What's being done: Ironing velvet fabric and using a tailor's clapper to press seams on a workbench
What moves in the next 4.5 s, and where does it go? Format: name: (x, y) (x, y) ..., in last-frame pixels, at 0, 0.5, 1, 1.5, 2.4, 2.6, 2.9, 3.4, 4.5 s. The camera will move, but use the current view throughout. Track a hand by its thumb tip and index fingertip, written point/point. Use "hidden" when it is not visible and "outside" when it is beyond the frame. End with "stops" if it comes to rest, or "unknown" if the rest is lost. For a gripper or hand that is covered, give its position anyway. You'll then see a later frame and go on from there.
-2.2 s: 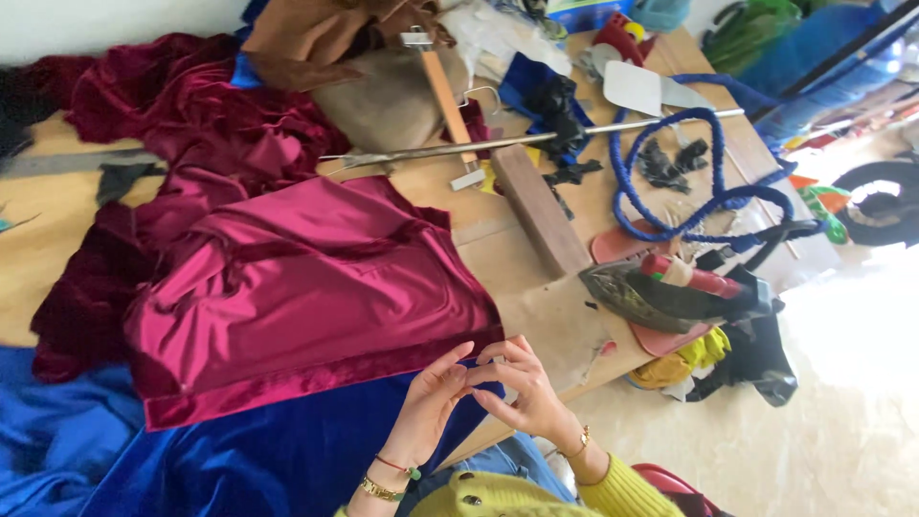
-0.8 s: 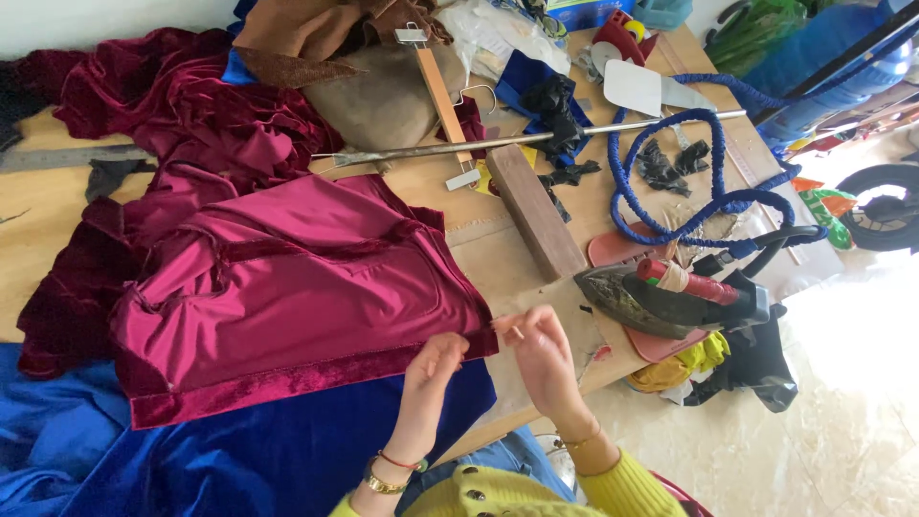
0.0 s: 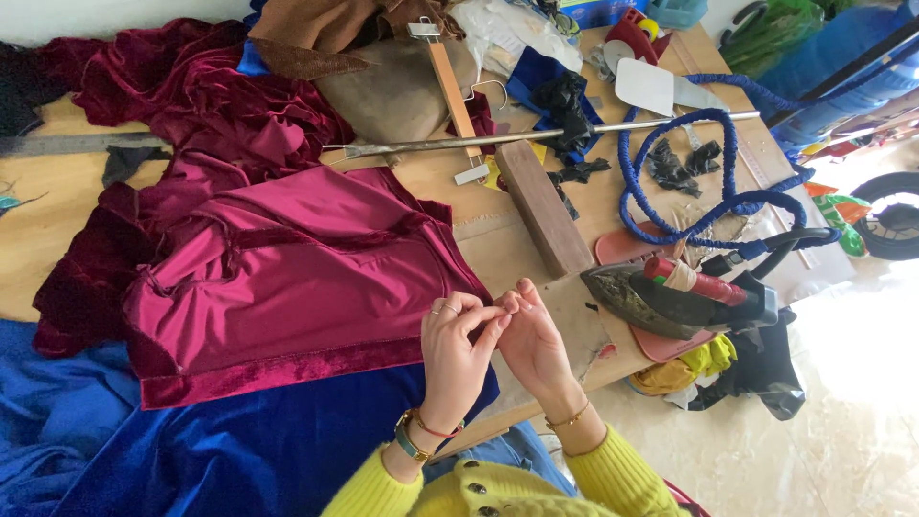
burgundy velvet garment: (287, 284) (287, 284) (287, 284) (287, 284) (287, 284) (287, 284) (287, 284) (287, 284) (305, 292)
long metal rod: (549, 135) (549, 135) (549, 135) (549, 135) (549, 135) (549, 135) (549, 135) (549, 135) (545, 114)
left hand: (507, 316)/(506, 311) (473, 325)/(469, 327) (422, 313)/(416, 322) (439, 274)/(436, 309) (494, 255)/(489, 258) (456, 264)/(455, 250) (446, 276)/(458, 275) (450, 286)/(449, 297) (253, 193)/(236, 188)
right hand: (517, 302)/(522, 292) (488, 311)/(499, 309) (484, 269)/(482, 261) (476, 249)/(469, 234) (482, 266)/(472, 259) (471, 265)/(480, 267) (461, 278)/(459, 273) (463, 289)/(457, 279) (489, 125)/(488, 115)

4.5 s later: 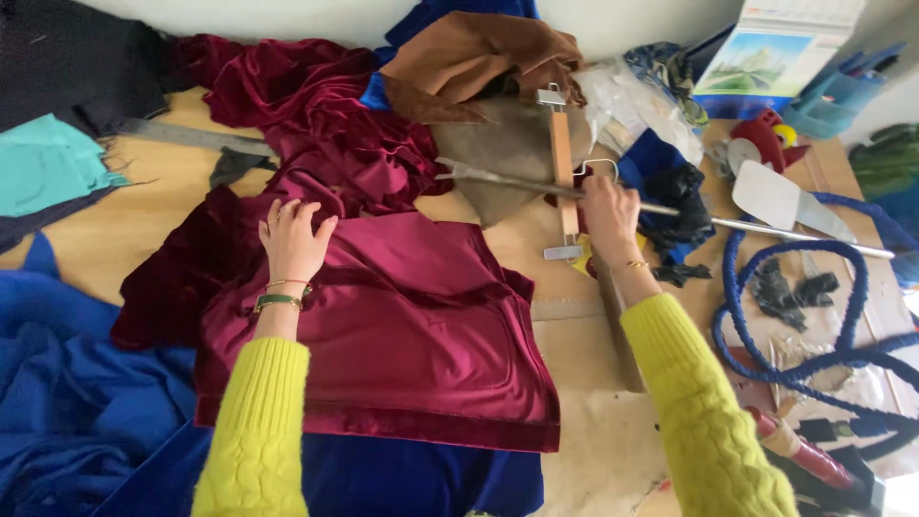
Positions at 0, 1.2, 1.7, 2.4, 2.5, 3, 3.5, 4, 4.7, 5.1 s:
burgundy velvet garment: (359, 323) (372, 330) (386, 346) (383, 316) (368, 313) stops
long metal rod: (653, 208) (662, 231) stops
crumpled black scrap: (678, 204) (678, 204) (678, 204) (678, 204) (678, 204) (678, 204) (678, 204) (678, 204) (701, 190) (821, 132)
left hand: (337, 219)/(322, 209) (277, 252)/(226, 225) (298, 384)/(300, 384) (340, 306)/(314, 271) (404, 337)/(411, 306) (531, 420)/(541, 411) (588, 448)/(589, 445) (583, 366)/(582, 348) (573, 392)/(592, 328) (573, 389)/(590, 326)
right hand: (585, 199)/(588, 191) (391, 267)/(395, 247) (467, 349)/(475, 341) (447, 302)/(454, 262) (450, 349)/(443, 326) (549, 466)/(537, 442) (611, 498)/(607, 480) (713, 373)/(724, 353) (739, 185)/(733, 185) (802, 160)/(818, 141)

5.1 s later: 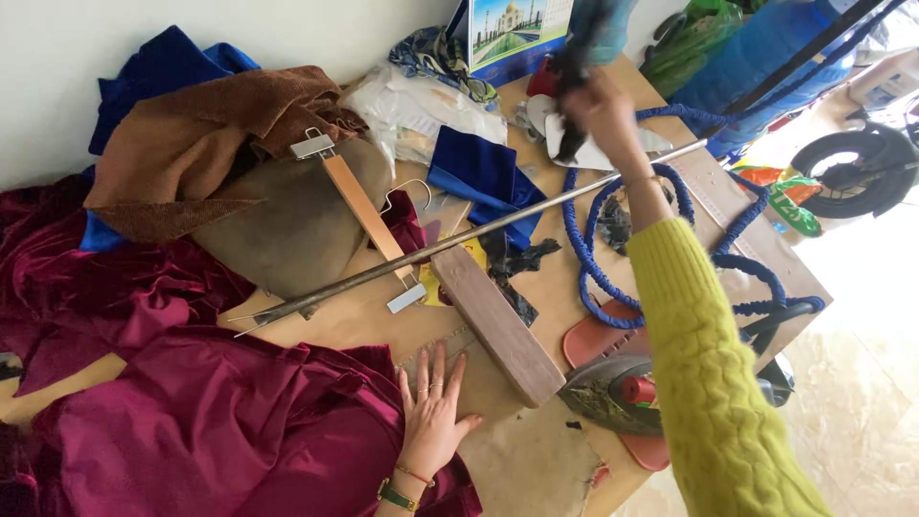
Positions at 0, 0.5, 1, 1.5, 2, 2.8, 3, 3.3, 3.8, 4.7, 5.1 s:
olive-brown pressing cushion: (290, 225) (290, 225) (290, 225) (290, 225) (290, 225) (290, 225) (296, 177) (282, 154) (335, 211) stops
crumpled black scrap: (577, 79) (482, 142) (517, 152) stops
left hand: (481, 419)/(463, 357) (482, 419)/(463, 357) (480, 422)/(462, 359) (480, 421)/(462, 358) (490, 420)/(471, 359) (497, 411)/(477, 352) (493, 413)/(474, 355) (489, 414)/(471, 357) (482, 418)/(466, 357) (473, 411)/(460, 355) outside/(480, 470)
right hand: (577, 110)/(582, 85) (496, 198)/(503, 153) (552, 182)/(560, 172) (547, 157)/(559, 129) (318, 272)/(290, 259) (318, 263)/(309, 256) (333, 184)/(308, 183) (340, 149)/(311, 112) (379, 286)/(349, 250) outside outside

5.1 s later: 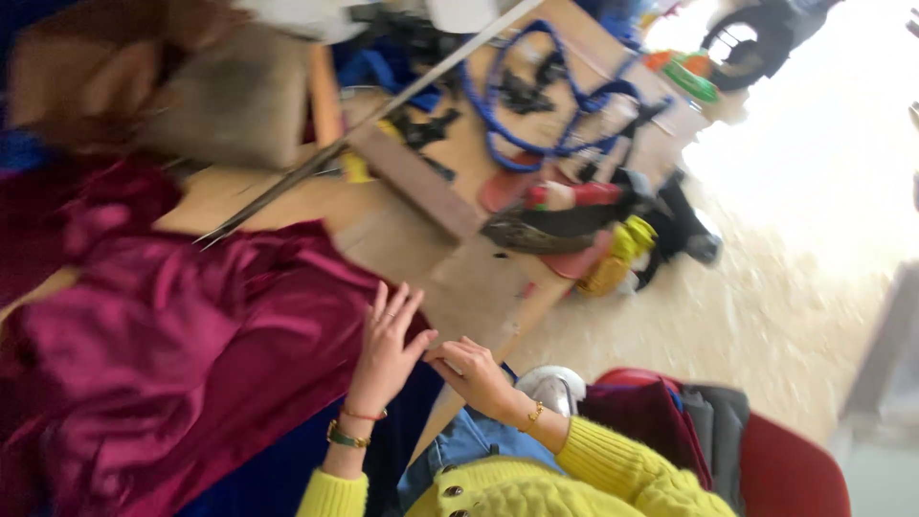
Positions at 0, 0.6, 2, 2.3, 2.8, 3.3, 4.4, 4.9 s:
burgundy velvet garment: (179, 359) (179, 359) (179, 359) (179, 359) (200, 365) (220, 358) (211, 351) (211, 351)
large blue velvet fabric: (294, 467) (294, 467) outside outside outside stops
left hand: (431, 331)/(419, 292) (327, 462)/(258, 460) outside outside outside outside (295, 476)/(244, 446) (264, 481)/(210, 464)
right hand: (432, 360)/(429, 362) (305, 456)/(279, 439) (216, 469)/(182, 464) (251, 512)/(217, 508) (323, 410)/(306, 396) (426, 309)/(439, 299) (334, 419)/(307, 387) (334, 439)/(304, 405)

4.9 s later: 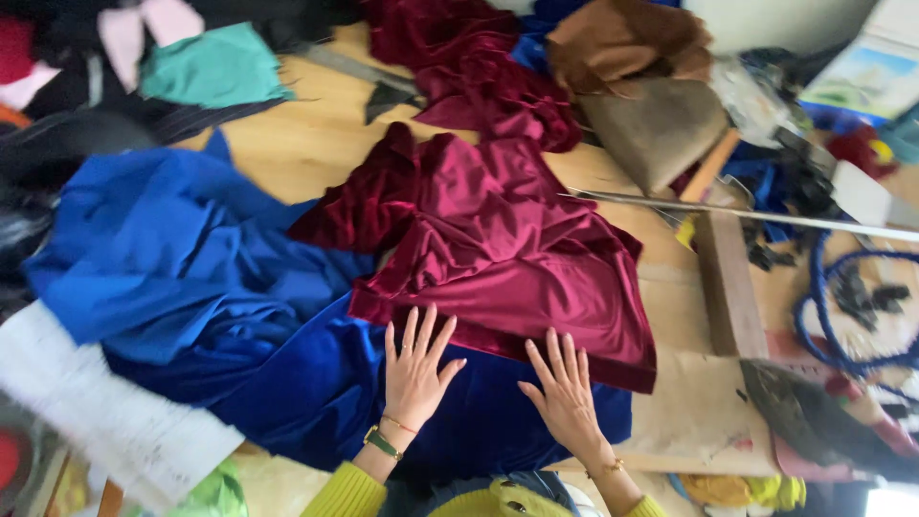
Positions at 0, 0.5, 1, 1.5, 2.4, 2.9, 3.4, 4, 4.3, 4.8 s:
crumpled black scrap: (808, 175) (808, 175) (808, 175) (808, 175) (808, 175) (808, 175) (808, 175) (777, 191) (812, 186) (877, 175)
white rounded card: (862, 194) (862, 194) (862, 194) (862, 194) (862, 194) (862, 194) (862, 194) (862, 194) (862, 194) outside
left hand: (464, 362)/(455, 318) (457, 336)/(415, 305) (550, 336)/(550, 322) (609, 355)/(611, 357) unknown
right hand: (520, 385)/(528, 343) (523, 383)/(526, 339) (565, 371)/(556, 350) (634, 368)/(624, 359) (673, 431)/(657, 423) (765, 426)/(755, 414) (863, 311)/(863, 288) (761, 202)/(757, 193) (817, 190)/(845, 166) (918, 193)/(914, 187)

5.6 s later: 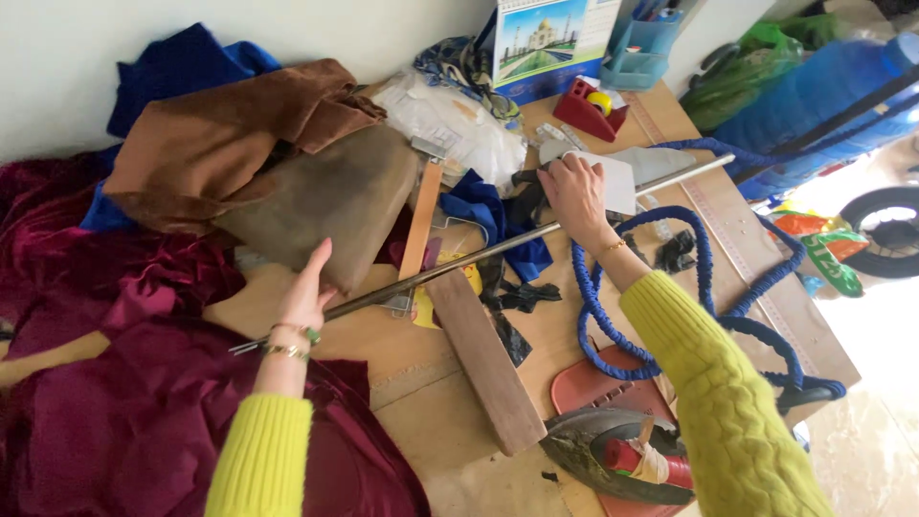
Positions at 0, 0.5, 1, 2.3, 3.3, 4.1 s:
olive-brown pressing cushion: (333, 204) (325, 184) (453, 234) (448, 240) stops
brown fabric piece: (230, 141) (230, 141) (230, 141) (295, 163) (324, 199) (324, 199)
medium blue velvet piece: (179, 69) (179, 69) (179, 69) (179, 69) (329, 135) (396, 81)
crumpled black scrap: (531, 198) (544, 183) stops
white rounded card: (606, 182) (584, 189) stops
left hand: (335, 225)/(310, 257) (332, 196)/(329, 216) (441, 283)/(439, 290) (347, 355)/(362, 345) (225, 302)/(215, 296) (290, 298)/(290, 290)
right hand: (537, 173)/(553, 182) (482, 215)/(486, 193) (505, 193)/(545, 179) (375, 97)/(362, 80) (411, 128)/(398, 91) outside

